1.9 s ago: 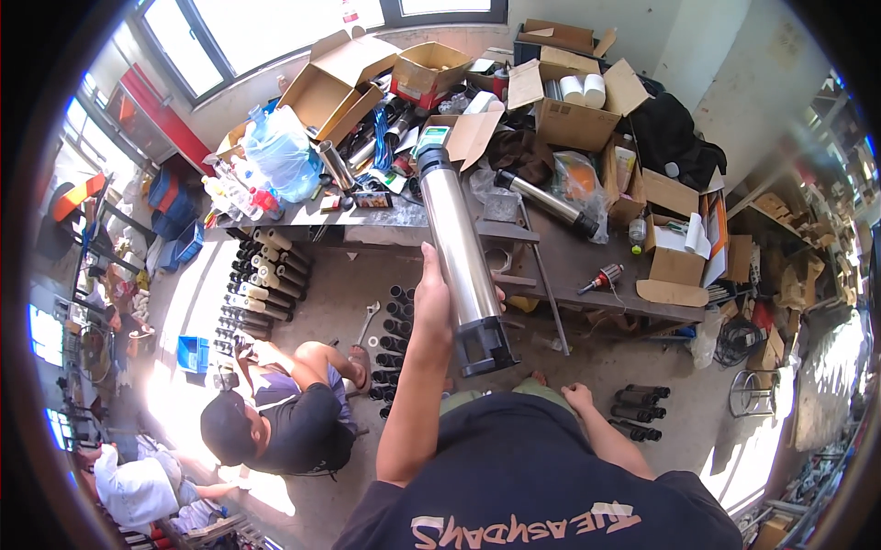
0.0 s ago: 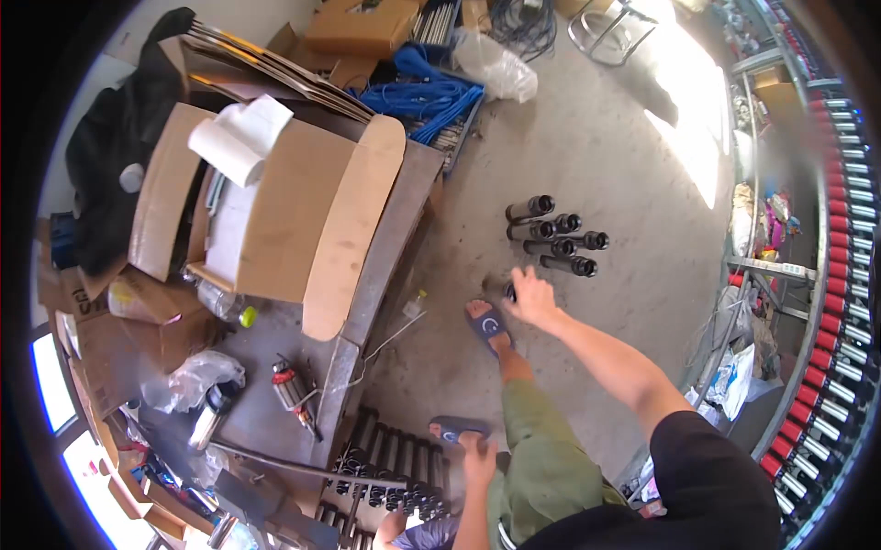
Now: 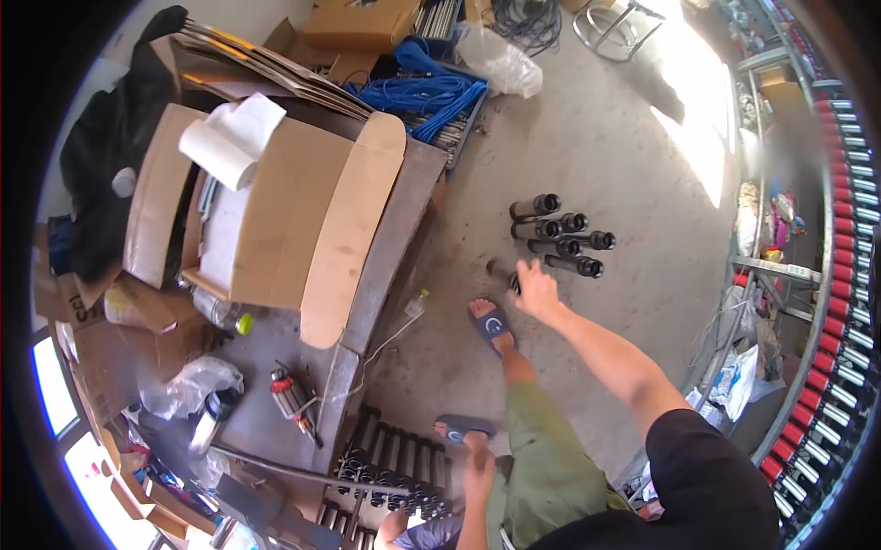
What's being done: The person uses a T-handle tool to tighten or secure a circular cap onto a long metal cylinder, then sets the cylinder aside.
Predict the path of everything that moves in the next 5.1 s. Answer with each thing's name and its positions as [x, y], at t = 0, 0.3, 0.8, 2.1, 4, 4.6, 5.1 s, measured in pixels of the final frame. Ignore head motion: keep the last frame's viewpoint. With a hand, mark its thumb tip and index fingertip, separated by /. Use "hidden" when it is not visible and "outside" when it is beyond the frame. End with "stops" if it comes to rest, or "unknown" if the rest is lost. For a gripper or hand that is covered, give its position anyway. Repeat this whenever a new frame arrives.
steel cylinder with black end caps: [505, 276] [515, 216] hidden hidden hidden hidden hidden
long dark metal rod: [306, 476] [306, 476] [306, 476] [357, 530] [92, 373] outside outside
left hand: [489, 456]/[479, 453] [458, 522]/[455, 522] [456, 502]/[457, 504] outside outside outside unknown
right hand: [514, 294]/[524, 270] [522, 217]/[538, 202] [449, 357]/[454, 339] [473, 478]/[506, 462] [87, 431]/[77, 416] outside outside

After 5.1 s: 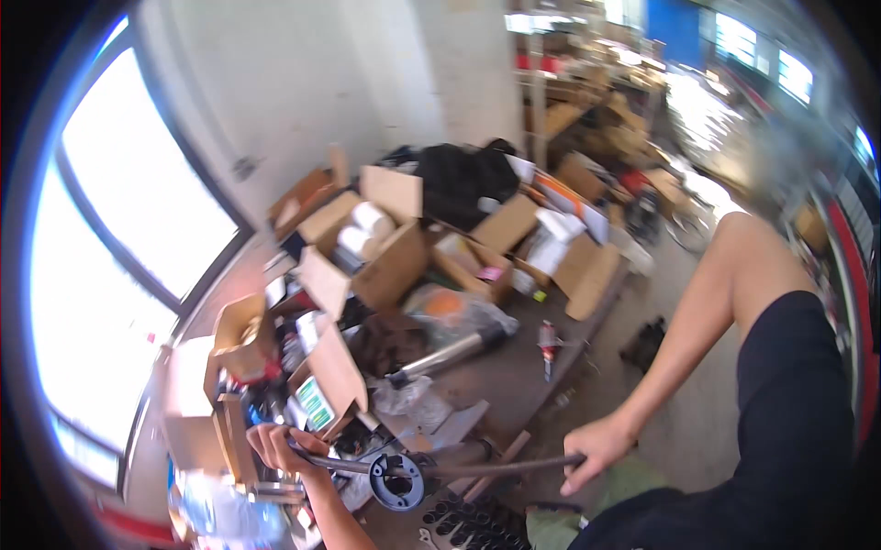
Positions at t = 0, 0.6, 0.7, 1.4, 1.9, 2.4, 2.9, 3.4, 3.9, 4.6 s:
steel cylinder with black end caps: [438, 467] [438, 467] [438, 467] [438, 467] [438, 467] [452, 454] [433, 488] [535, 507] [519, 501] [529, 490]
long dark metal rod: [447, 470] [420, 462] [413, 476] [418, 405] [452, 377] [467, 417] [592, 355] [523, 383] [530, 398] [515, 400]
left hand: [293, 425]/[293, 434] [419, 535]/[444, 532] outside [352, 495]/[341, 502] [353, 456]/[342, 468] [473, 478]/[472, 459] [461, 510]/[417, 481] [505, 527]/[554, 492] [488, 527]/[542, 483] [499, 517]/[539, 466]
right hand: [561, 498]/[590, 486] [451, 511]/[450, 495] [422, 423]/[412, 385] [528, 315]/[528, 303] [568, 323]/[571, 302] [573, 365]/[575, 362] [653, 351]/[659, 349] [573, 407]/[575, 401] [578, 408]/[580, 412] [586, 408]/[589, 398]

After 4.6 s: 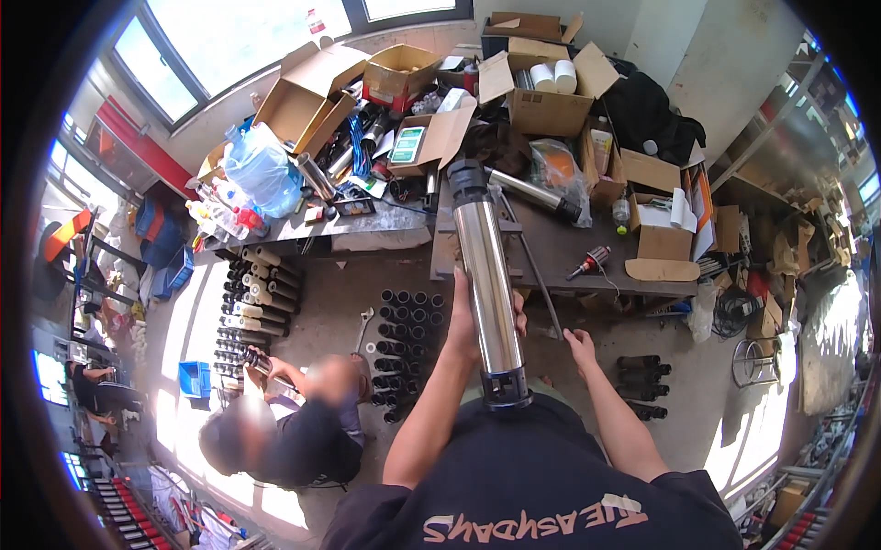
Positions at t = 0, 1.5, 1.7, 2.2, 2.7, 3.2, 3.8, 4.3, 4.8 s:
steel cylinder with black end caps: [485, 282] [656, 344] [656, 337] [650, 350] hidden hidden hidden hidden hidden
steel cylinder with black end caps: hidden hidden hidden hidden hidden [400, 414] [416, 431] [450, 215] [454, 183]
long dark metal rod: [533, 264] [530, 266] [530, 266] [530, 266] [530, 266] [536, 269] [543, 273] [575, 312] [575, 306]
left hand: [449, 270]/[509, 271] [621, 399]/[620, 381] [552, 414]/[546, 404] [494, 420]/[491, 422] [447, 423]/[438, 425] [407, 422]/[394, 424] [407, 488]/[399, 477] [447, 198]/[437, 190] [484, 164]/[446, 160]
right hand: [564, 331]/[572, 333] [655, 349]/[670, 347] [651, 346]/[663, 345] [654, 356]/[663, 357] [628, 359]/[631, 359] [590, 315]/[592, 319] [574, 335]/[578, 342] [591, 380]/[599, 392] [585, 401]/[587, 415]

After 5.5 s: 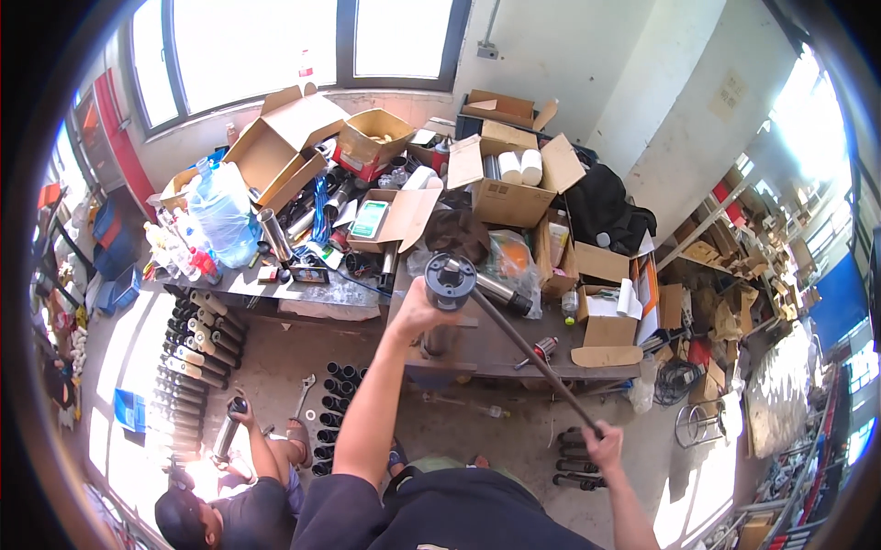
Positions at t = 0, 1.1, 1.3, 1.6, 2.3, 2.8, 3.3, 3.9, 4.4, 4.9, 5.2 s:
steel cylinder with black end caps: [443, 309] [427, 307] [427, 307] [427, 307] [427, 307] [427, 307] [430, 345] [473, 324] [468, 331] [445, 349] [439, 350]
long dark metal rod: [537, 360] [404, 259] [498, 251] [444, 264] [442, 270] [459, 299] [577, 376] [491, 367] [495, 383] [490, 361] [485, 365]
left hand: [461, 314]/[459, 295] [549, 260]/[569, 274] [441, 335]/[447, 369] [387, 347]/[379, 338] [357, 250]/[345, 259] [371, 239]/[349, 223] [413, 327]/[447, 330] [463, 362]/[495, 336] [436, 348]/[491, 340] [439, 341]/[457, 346] [424, 341]/[461, 338]
right hand: [586, 427]/[593, 435] [312, 274]/[307, 274] [483, 164]/[483, 168] [481, 175]/[481, 174] [570, 259]/[579, 274] [571, 322]/[580, 337] [618, 419]/[616, 430] [490, 392]/[488, 405] [496, 407]/[493, 411] [488, 422]/[502, 422] [491, 422]/[503, 422]

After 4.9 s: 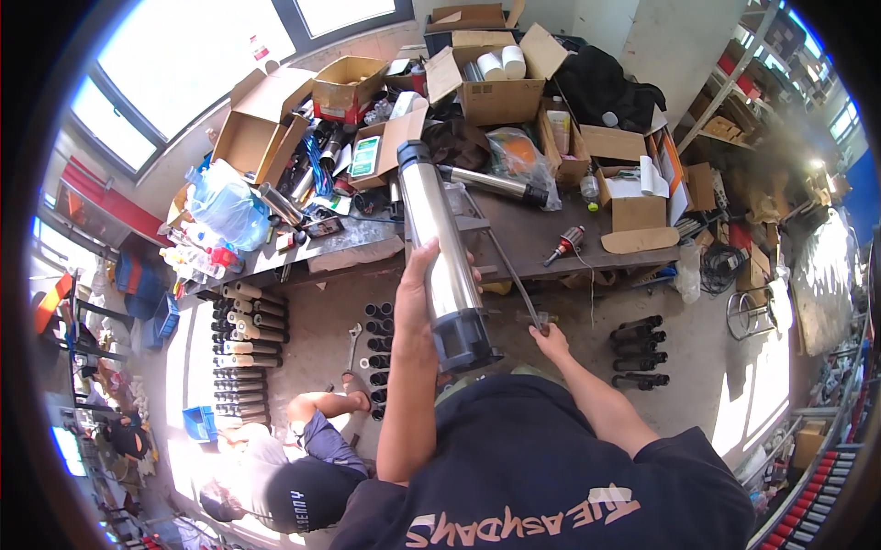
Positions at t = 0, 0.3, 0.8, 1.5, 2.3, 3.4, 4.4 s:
steel cylinder with black end caps: [439, 247] [432, 250] [444, 264] [425, 257] [409, 258] [429, 260] [637, 344]
left hand: [429, 240]/[455, 244] [414, 244]/[457, 234] [409, 255]/[464, 253] [395, 256]/[447, 250] [382, 253]/[430, 245] [399, 251]/[452, 253] [593, 381]/[602, 348]
right hand: [530, 328]/[545, 326] [532, 328]/[546, 327] [556, 341]/[569, 344] [563, 353]/[575, 355] [554, 355]/[564, 359] [548, 363]/[557, 366] [652, 333]/[668, 328]

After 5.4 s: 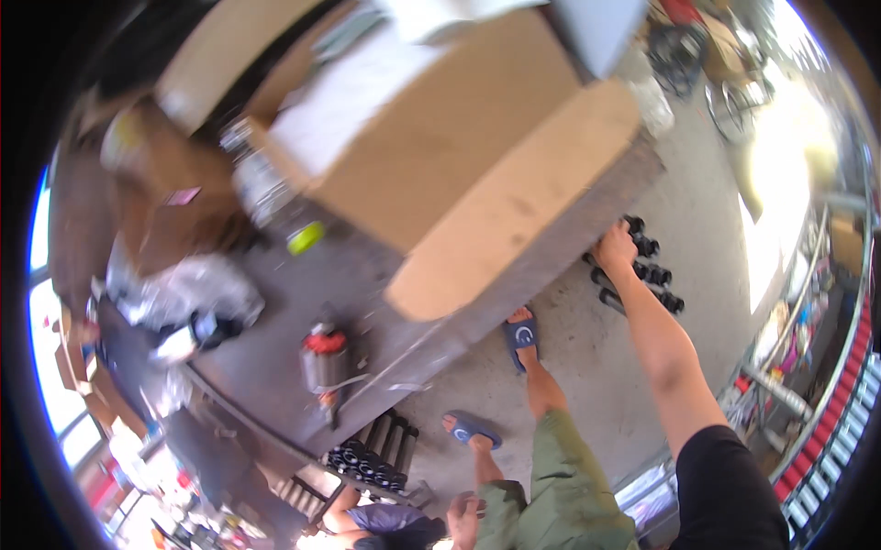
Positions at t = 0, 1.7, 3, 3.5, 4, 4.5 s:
long dark metal rod: [282, 443] [282, 443] [282, 443] [282, 443] [282, 443] [280, 348]
left hand: [470, 497]/[470, 493] outside outside outside unknown

